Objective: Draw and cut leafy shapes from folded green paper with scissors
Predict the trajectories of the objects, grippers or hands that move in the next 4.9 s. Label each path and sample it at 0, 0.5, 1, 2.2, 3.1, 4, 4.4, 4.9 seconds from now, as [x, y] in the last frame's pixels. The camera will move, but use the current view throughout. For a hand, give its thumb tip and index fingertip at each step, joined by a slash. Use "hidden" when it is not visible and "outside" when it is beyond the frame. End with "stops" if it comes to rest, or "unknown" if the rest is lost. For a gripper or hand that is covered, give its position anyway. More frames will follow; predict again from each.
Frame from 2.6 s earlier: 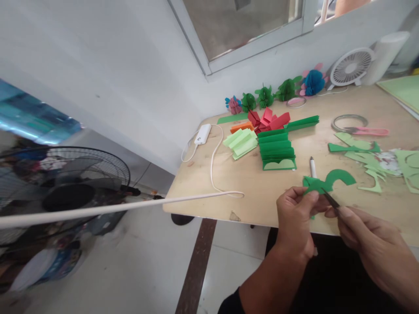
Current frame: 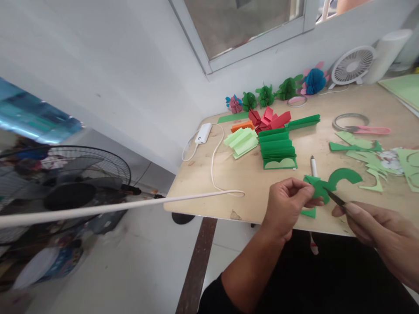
curved green paper cutout: [329, 183] [323, 182] [317, 176] [319, 174] [318, 174] [316, 176] [313, 178] [313, 179]
left hand: [326, 182]/[313, 192] [322, 186]/[310, 193] [314, 184]/[308, 192] [320, 182]/[314, 195] [318, 184]/[313, 196] [319, 182]/[312, 193] [316, 187]/[310, 194] [316, 188]/[309, 196]

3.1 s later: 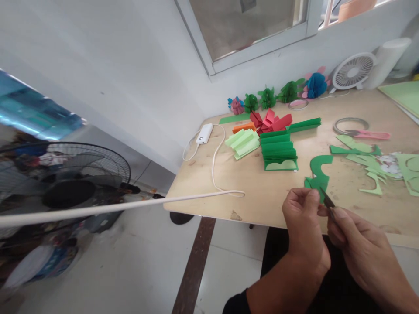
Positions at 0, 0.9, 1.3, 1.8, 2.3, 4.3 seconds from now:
curved green paper cutout: [319, 176] [317, 178] [314, 180] [314, 180] [314, 180] [311, 180]
right hand: [333, 209]/[344, 240] [335, 211]/[338, 237] [334, 214]/[344, 240] [334, 214]/[347, 246] [332, 213]/[332, 231] unknown

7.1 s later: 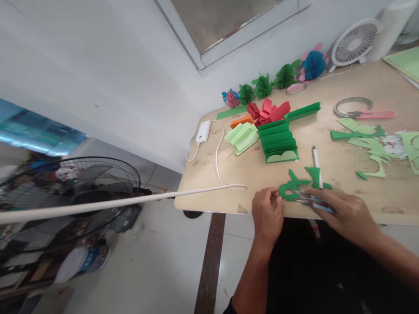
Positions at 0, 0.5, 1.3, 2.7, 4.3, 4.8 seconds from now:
thread snips with blue handle: [314, 202] [354, 183] hidden outside outside outside
angular green paper offcut: [315, 181] [315, 181] [316, 183] [348, 181] [399, 169] outside
light green paper sheet with cut-out holes: [412, 148] [412, 148] [412, 148] [412, 148] [412, 148] outside
left hand: [278, 199]/[281, 192] [288, 195]/[287, 187] [310, 205]/[307, 206] [327, 185]/[324, 193] [367, 180]/[359, 187] [387, 158]/[378, 162]
right hand: [313, 198]/[307, 192] [339, 186]/[336, 184] unknown

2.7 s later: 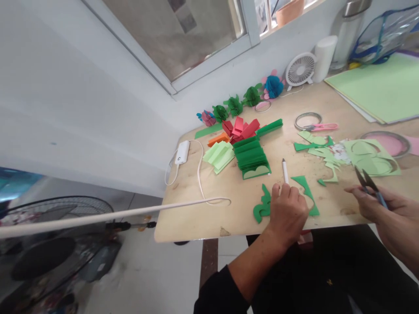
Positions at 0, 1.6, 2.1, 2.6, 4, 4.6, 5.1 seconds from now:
thread snips with blue handle: [372, 188] [383, 185] [396, 178] hidden [319, 198] [301, 201] [284, 199]
angular green paper offcut: [307, 194] [341, 180] [355, 161] [323, 160] stops
light green paper sheet with cut-out holes: [371, 157] [371, 157] [372, 154] [327, 145] stops
left hand: [297, 195]/[296, 203] [328, 186]/[324, 192] [339, 164]/[334, 167] [268, 213]/[267, 201] [275, 218]/[269, 205] [278, 224]/[270, 214] [270, 214]/[262, 202]
right hand: [352, 191]/[351, 192] [365, 185]/[362, 193] [373, 180]/[373, 188] unknown

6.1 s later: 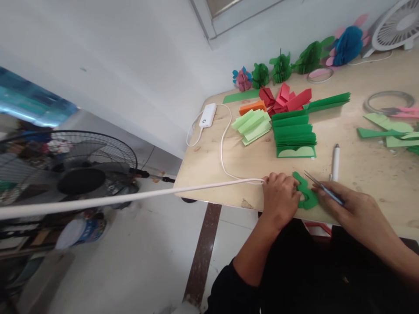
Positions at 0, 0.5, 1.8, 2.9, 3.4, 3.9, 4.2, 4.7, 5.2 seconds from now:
thread snips with blue handle: [324, 188] [324, 191] [322, 198] [327, 196] [321, 194] [323, 194] [330, 200] [328, 200] [326, 199]
right hand: [317, 194]/[313, 189] [317, 196]/[313, 192] [319, 202]/[311, 196] [320, 200]/[312, 197] [317, 199]/[310, 194] [316, 198]/[311, 194] [323, 202]/[316, 196] stops

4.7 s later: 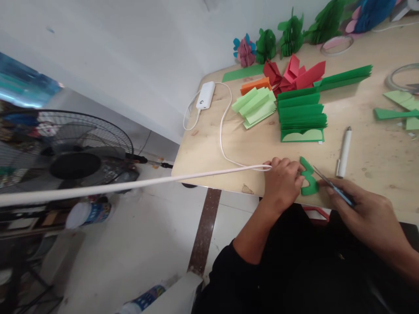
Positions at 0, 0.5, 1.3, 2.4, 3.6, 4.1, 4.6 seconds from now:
thread snips with blue handle: [333, 187] [331, 185] [330, 185] [326, 182] [323, 177] [322, 177] [331, 172]
left hand: [302, 176]/[303, 174] [303, 183]/[302, 176] [306, 195]/[302, 188] [318, 213]/[316, 198] [317, 214]/[316, 200] [311, 216]/[314, 203] [313, 215]/[315, 203]
right hand: [326, 190]/[320, 184] [326, 190]/[319, 183] [325, 190]/[318, 183] [319, 185]/[313, 180] [313, 180]/[310, 174] [313, 179]/[310, 175] [322, 176]/[316, 172]

